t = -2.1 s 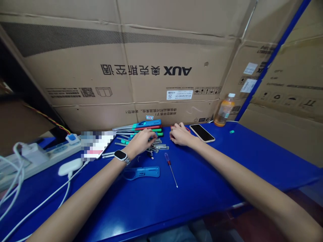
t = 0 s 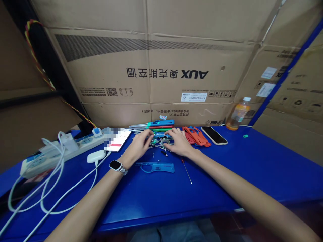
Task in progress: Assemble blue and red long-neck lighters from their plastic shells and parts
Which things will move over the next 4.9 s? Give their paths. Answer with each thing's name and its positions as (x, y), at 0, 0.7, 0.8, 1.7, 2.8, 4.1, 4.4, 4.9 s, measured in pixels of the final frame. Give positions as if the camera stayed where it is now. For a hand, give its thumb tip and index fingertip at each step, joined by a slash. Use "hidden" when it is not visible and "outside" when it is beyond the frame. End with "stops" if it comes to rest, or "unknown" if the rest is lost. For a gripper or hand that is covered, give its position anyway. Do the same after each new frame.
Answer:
lighter fuel tank with long metal neck: (159, 145) (147, 151) (150, 151) (154, 156) (156, 159) (160, 162) stops
left hand: (153, 136)/(153, 138) (150, 131)/(150, 133) (148, 131)/(148, 132) (150, 153)/(145, 156) (154, 166)/(155, 168) (156, 174)/(162, 173) (154, 170)/(154, 173) (155, 170)/(154, 175)
right hand: (164, 143)/(164, 136) (149, 149)/(147, 142) (151, 148)/(147, 147) (158, 168)/(159, 162) (159, 164)/(158, 161) (162, 167)/(159, 161) stops

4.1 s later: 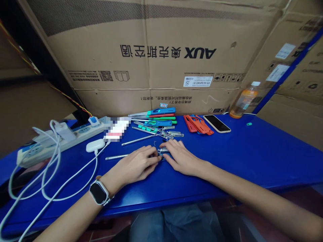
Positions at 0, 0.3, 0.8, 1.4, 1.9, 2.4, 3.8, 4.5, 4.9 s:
left hand: (157, 162)/(163, 161) (156, 159)/(156, 162) (156, 158)/(156, 163) (159, 161)/(161, 162) (159, 161)/(161, 163) (162, 161)/(165, 159) (153, 154)/(156, 153) (152, 153)/(153, 155) (152, 153)/(155, 155)
right hand: (164, 155)/(160, 149) (164, 155)/(160, 149) (165, 154)/(160, 149) (166, 148)/(164, 147) (174, 155)/(170, 157) (171, 155)/(169, 156) (166, 153)/(165, 150) (162, 153)/(162, 154) (163, 152)/(161, 154)

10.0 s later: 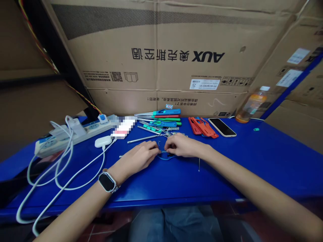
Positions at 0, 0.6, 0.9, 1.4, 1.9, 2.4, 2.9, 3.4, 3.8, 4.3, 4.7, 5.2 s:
blue lighter shell half (inner side open): (167, 155) (167, 155) (168, 155) (170, 155) (170, 155) (168, 156) (168, 156) (174, 156) (171, 152) (168, 153) stops
left hand: (157, 154)/(160, 156) (157, 155)/(161, 156) (156, 154)/(160, 156) (158, 155)/(165, 154) (158, 154)/(165, 153) (152, 154)/(156, 153) (154, 154)/(157, 154) (156, 156)/(158, 150) (154, 151)/(157, 151) (152, 143)/(153, 144) (151, 140)/(153, 142) (152, 133)/(156, 131)
right hand: (169, 151)/(166, 154) (170, 152)/(167, 154) (171, 151)/(168, 154) (173, 152)/(169, 153) (173, 151)/(170, 153) (172, 151)/(170, 153) (172, 151)/(170, 153) (171, 132)/(168, 132) (165, 128)/(163, 122) (165, 132)/(164, 131) (160, 132)/(158, 133) (157, 126)/(158, 127)

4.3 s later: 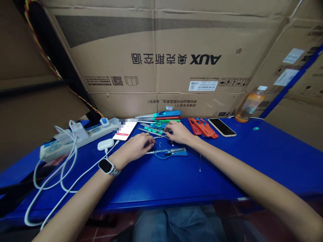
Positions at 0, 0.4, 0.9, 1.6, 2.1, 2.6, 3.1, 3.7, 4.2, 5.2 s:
blue lighter shell half (inner side open): (170, 153) (170, 153) (170, 153) (170, 153) (168, 155) (168, 155) (169, 155) (162, 156) (162, 155) (173, 153)
teal plastic trigger: hidden hidden (156, 127) (164, 142) (163, 151) (163, 153) (165, 152) stops
left hand: (153, 144)/(155, 145) (153, 141)/(154, 143) (153, 135)/(157, 132) (160, 141)/(163, 142) (160, 148)/(163, 150) (160, 150)/(162, 152) (162, 150)/(164, 152) (160, 158)/(161, 158) (160, 157)/(160, 159) (159, 150)/(158, 152)
right hand: (166, 132)/(165, 132) (161, 133)/(159, 134) (158, 127)/(159, 128) (164, 142)/(165, 141) (174, 153)/(172, 154) (174, 155)/(174, 158) (172, 154)/(173, 156) (166, 154)/(164, 151) (167, 154)/(166, 152) (166, 129)/(165, 125)

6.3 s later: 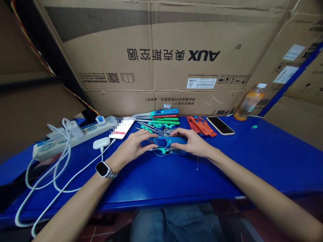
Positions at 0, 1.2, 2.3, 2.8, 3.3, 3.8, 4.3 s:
blue lighter shell half (inner side open): (170, 153) (167, 153) (166, 151) (165, 150) (131, 157) (141, 136) hidden
lighter fuel tank with long metal neck: hidden hidden hidden (144, 119) (147, 113) (156, 121) (165, 130)
teal plastic trigger: (163, 151) (163, 151) hidden (159, 142) hidden hidden hidden
blue lighter shell half (outer cover): (168, 141) (167, 150) (166, 149) (166, 148) (129, 157) (140, 135) hidden
left hand: (157, 147)/(159, 138) (151, 151)/(152, 151) (152, 146)/(151, 145) (156, 127)/(155, 133) (149, 124)/(150, 131) (153, 133)/(151, 139) (155, 139)/(154, 143)
right hand: (172, 146)/(169, 137) (170, 155)/(167, 148) (169, 155)/(175, 156) (162, 148)/(166, 152) (162, 125)/(162, 127) (160, 126)/(160, 125) (179, 119)/(178, 120)

